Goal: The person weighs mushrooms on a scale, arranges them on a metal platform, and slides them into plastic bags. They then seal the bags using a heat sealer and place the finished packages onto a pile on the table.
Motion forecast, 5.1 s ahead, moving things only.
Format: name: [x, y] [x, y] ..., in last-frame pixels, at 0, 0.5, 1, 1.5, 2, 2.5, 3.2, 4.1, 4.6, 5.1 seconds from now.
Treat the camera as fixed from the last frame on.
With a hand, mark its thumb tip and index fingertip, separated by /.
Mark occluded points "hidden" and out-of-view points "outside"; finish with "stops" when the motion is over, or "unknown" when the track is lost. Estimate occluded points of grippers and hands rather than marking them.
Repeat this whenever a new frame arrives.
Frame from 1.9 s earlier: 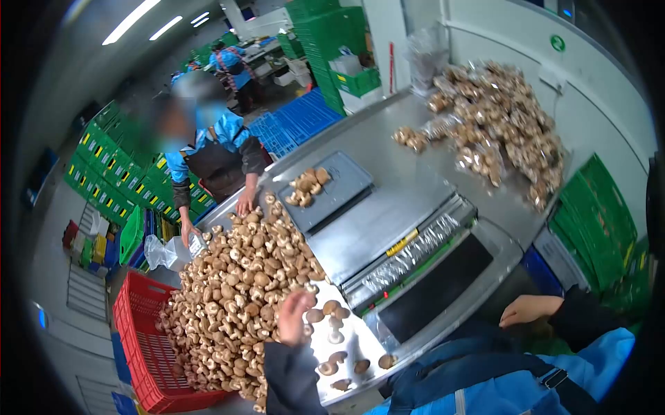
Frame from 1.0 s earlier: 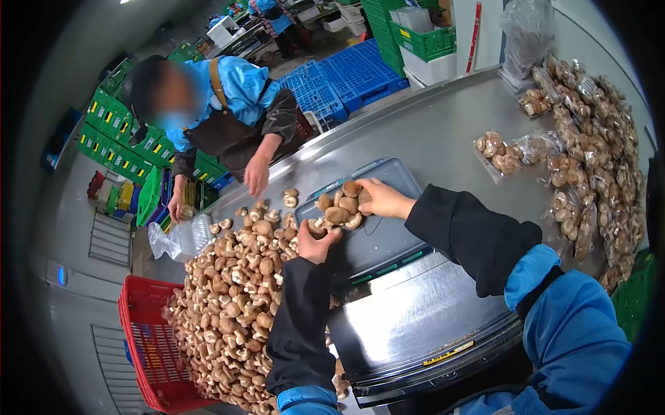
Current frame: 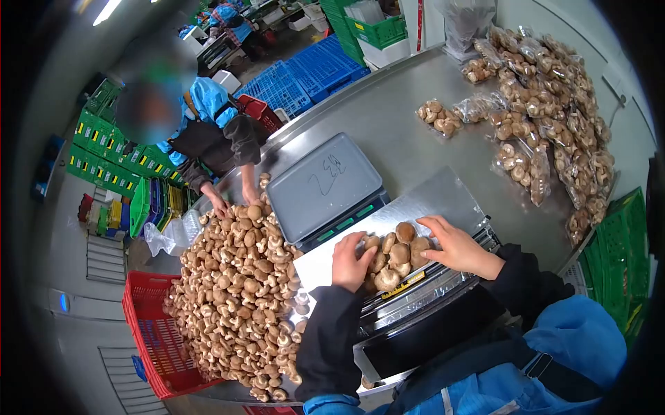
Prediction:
clear tray of mushrooms: [393, 259] [390, 261] [389, 262] [387, 269] [412, 265] [406, 273] stops
clear plastic wrapping film: [418, 298] [418, 298] [418, 298] [418, 298] [418, 298] [418, 298] [419, 295] [414, 298] [405, 292] [385, 252]
left hand: [370, 249]/[360, 235] [354, 253]/[351, 244] [383, 285]/[363, 249] [388, 293]/[363, 251] [395, 275]/[379, 252] [344, 280]/[331, 267] [359, 323]/[352, 325] [341, 326]/[337, 325] [306, 319]/[313, 322] [357, 267]/[360, 267]
right hand: [427, 255]/[422, 222] [408, 309]/[395, 294] [401, 314]/[389, 307] [408, 274]/[404, 262] [427, 261]/[426, 235] [445, 249]/[442, 227] [486, 253]/[494, 252] [475, 256]/[481, 252] [492, 228]/[490, 240] [414, 244]/[411, 232]

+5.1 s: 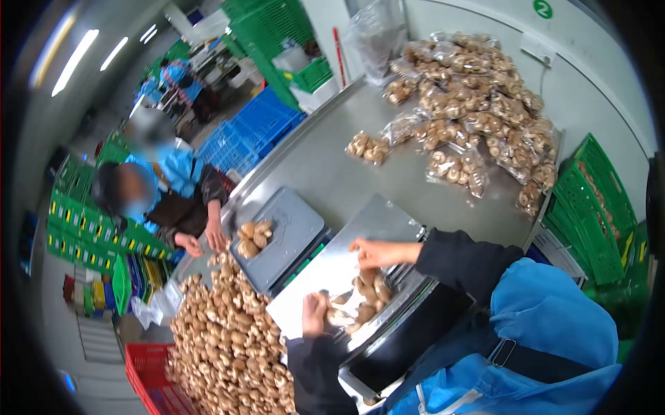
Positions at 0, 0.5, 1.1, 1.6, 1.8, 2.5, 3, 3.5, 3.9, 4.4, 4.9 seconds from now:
clear tray of mushrooms: [362, 298] [381, 336] [418, 344] [451, 336] [453, 337] [477, 381] [509, 306] [530, 113] hidden hidden hidden
clear tray of mushrooms: [255, 238] [255, 238] [255, 238] [255, 238] [255, 238] [255, 238] [255, 238] [255, 238] [255, 238] [256, 236] [283, 249]
clear plastic wrapping film: [341, 280] [360, 320] [384, 305] stops
left hand: [320, 299]/[323, 298] [337, 345]/[346, 350] [383, 366]/[380, 367] [395, 344]/[393, 340] [426, 325]/[427, 318] [493, 367]/[494, 350] [515, 316]/[517, 300] [435, 309]/[433, 301] [255, 297]/[256, 293] [240, 247]/[237, 251] [274, 264]/[254, 261]
right hand: [359, 267]/[356, 258] [387, 305]/[394, 300] [438, 314]/[441, 306] [490, 300]/[493, 298] [477, 315]/[476, 312] [492, 353]/[483, 347] [546, 279]/[527, 266] [540, 122]/[543, 116] [441, 143]/[435, 130] [267, 214]/[271, 206] [300, 231]/[297, 221]

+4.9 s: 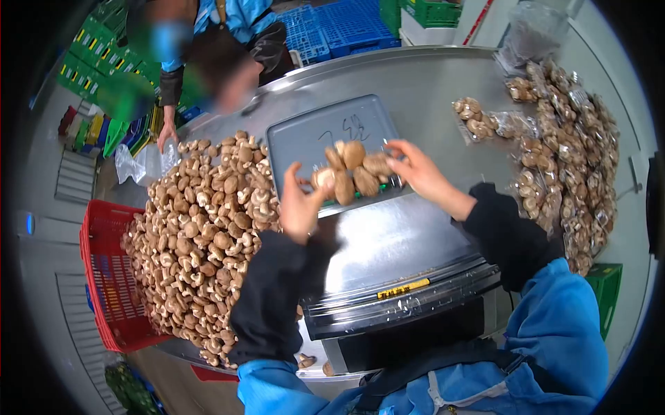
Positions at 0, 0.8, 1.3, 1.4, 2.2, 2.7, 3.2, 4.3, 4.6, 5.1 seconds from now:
clear tray of mushrooms: [351, 171] [401, 248] [401, 248] [401, 248] [420, 333] [410, 330] [435, 336] [443, 326] [534, 118] [477, 69]
clear plastic wrapping film: [405, 306] [415, 299] [396, 209] [388, 209] [416, 314] [408, 293] stops
left hand: [330, 185]/[301, 166] [351, 315]/[344, 317] [316, 234]/[323, 236] [339, 217]/[339, 218] [378, 334]/[382, 343] [378, 345]/[369, 343] [402, 337]/[400, 334] [495, 363]/[501, 351] [461, 333]/[462, 327] [276, 311]/[280, 309]
right hand: [389, 164]/[388, 148] [469, 283]/[477, 282] [490, 194]/[485, 195] [441, 194]/[441, 193] [471, 317]/[468, 317] [462, 326]/[464, 322] [507, 337]/[510, 335] [520, 359]/[517, 332] [594, 182]/[584, 174] [494, 276]/[487, 269]

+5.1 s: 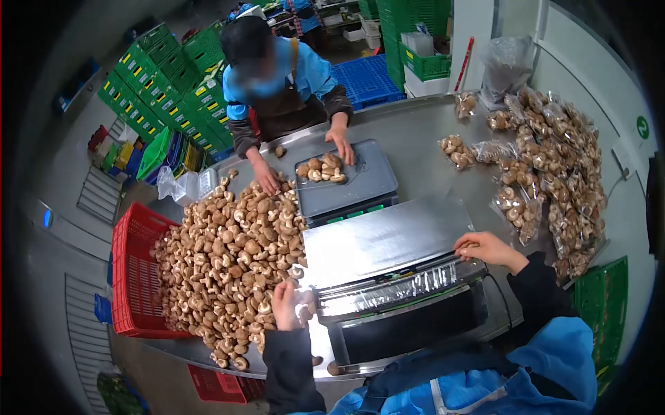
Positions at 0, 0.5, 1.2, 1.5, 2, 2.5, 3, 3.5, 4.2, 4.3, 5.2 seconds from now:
clear tray of mushrooms: [322, 169] [322, 169] [323, 168] [337, 175] [382, 223] [399, 241] [399, 241] [394, 239] [417, 297] [421, 325] [440, 341]
clear plastic wrapping film: [400, 289] [400, 289] [400, 289] [400, 289] [400, 289] [400, 289] [405, 281] [385, 225] [408, 279] [409, 296] [406, 286]
left hand: [292, 283]/[296, 283] [280, 218]/[282, 216] [304, 176]/[298, 172] [312, 189]/[309, 174] [351, 247]/[343, 225] [333, 280]/[326, 273] [340, 291]/[342, 299] [360, 226]/[358, 229] [379, 289]/[377, 297] [385, 313]/[385, 321] [386, 327]/[380, 329]
right hand: [463, 251]/[458, 248] [395, 208]/[392, 205] [337, 171]/[344, 154] [353, 178]/[357, 160] [404, 227]/[401, 201] [451, 247]/[455, 229] [469, 262]/[468, 269] [412, 212]/[414, 210] [444, 262]/[447, 267] [450, 290]/[453, 295] [502, 332]/[506, 329]

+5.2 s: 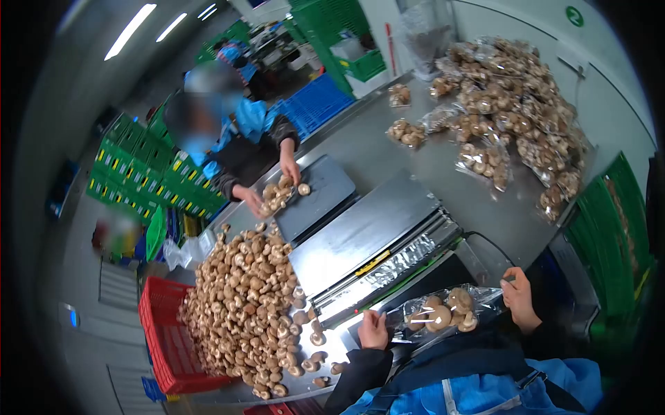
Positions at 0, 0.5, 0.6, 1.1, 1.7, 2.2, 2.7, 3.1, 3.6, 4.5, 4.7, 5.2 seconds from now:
clear tray of mushrooms: [441, 312] [455, 323] [456, 350] [453, 339] [432, 153] [410, 85] stops
clear tray of mushrooms: [279, 195] [279, 195] [279, 195] [279, 195] [279, 195] [279, 195] [289, 196] [300, 199] [323, 214] [362, 249] [362, 249] [365, 243]
single shiitake mushroom: hidden hidden hidden hidden hidden hidden hidden hidden [280, 191] [295, 199] [295, 208] hidden
single shiitake mushroom: hidden hidden hidden hidden hidden hidden hidden hidden [288, 180] [293, 175] [300, 168] hidden
left hand: [383, 314]/[377, 317] [446, 301]/[440, 294] [456, 323]/[452, 313] [482, 325]/[484, 313] [395, 279]/[402, 277] [267, 229]/[269, 227] [276, 210]/[274, 210] [289, 211]/[283, 208] [305, 225]/[298, 218] [300, 205]/[294, 194] [301, 212]/[293, 204] [335, 252]/[339, 229]
right hand: [499, 283]/[503, 278] [457, 325]/[450, 317] [448, 345]/[437, 340] [488, 336]/[469, 308] [437, 119]/[435, 120] [342, 172]/[342, 173] [296, 189]/[299, 174] [311, 199]/[311, 178] [337, 214]/[334, 186] [301, 185]/[295, 186] [308, 178]/[301, 174] [360, 241]/[353, 224]

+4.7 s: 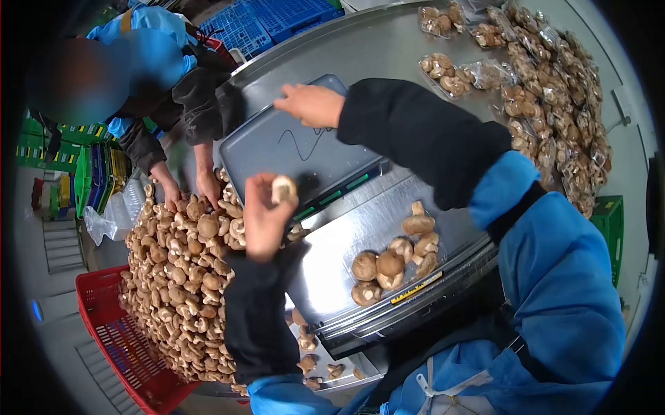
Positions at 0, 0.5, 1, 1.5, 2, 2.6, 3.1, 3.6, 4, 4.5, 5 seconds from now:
clear tray of mushrooms: [395, 260] [402, 254] [384, 255] [392, 242] [388, 251] [390, 254] [390, 254] [410, 296] [434, 330] [438, 333] [465, 350]
clear plastic wrapping film: [430, 296] [430, 296] [430, 296] [430, 296] [430, 296] [417, 302] [373, 225] [393, 268] [409, 298] [415, 279] [415, 279]
left hand: [292, 196]/[274, 177] [379, 294]/[396, 264] [379, 272]/[366, 249] [411, 274]/[396, 250] [368, 288]/[356, 265] [357, 334]/[353, 337] [312, 254]/[318, 252] [366, 299]/[354, 284] [380, 346]/[378, 341] [402, 335]/[394, 337] [395, 353]/[391, 360]
right hand: [297, 119]/[284, 111] [425, 282]/[424, 260] [404, 284]/[397, 257] [424, 224]/[410, 209] [440, 218]/[426, 207] [478, 276]/[483, 274] [428, 191]/[428, 190] [437, 259]/[433, 254] [476, 296]/[471, 289] [470, 309]/[469, 304] [524, 318]/[526, 313]

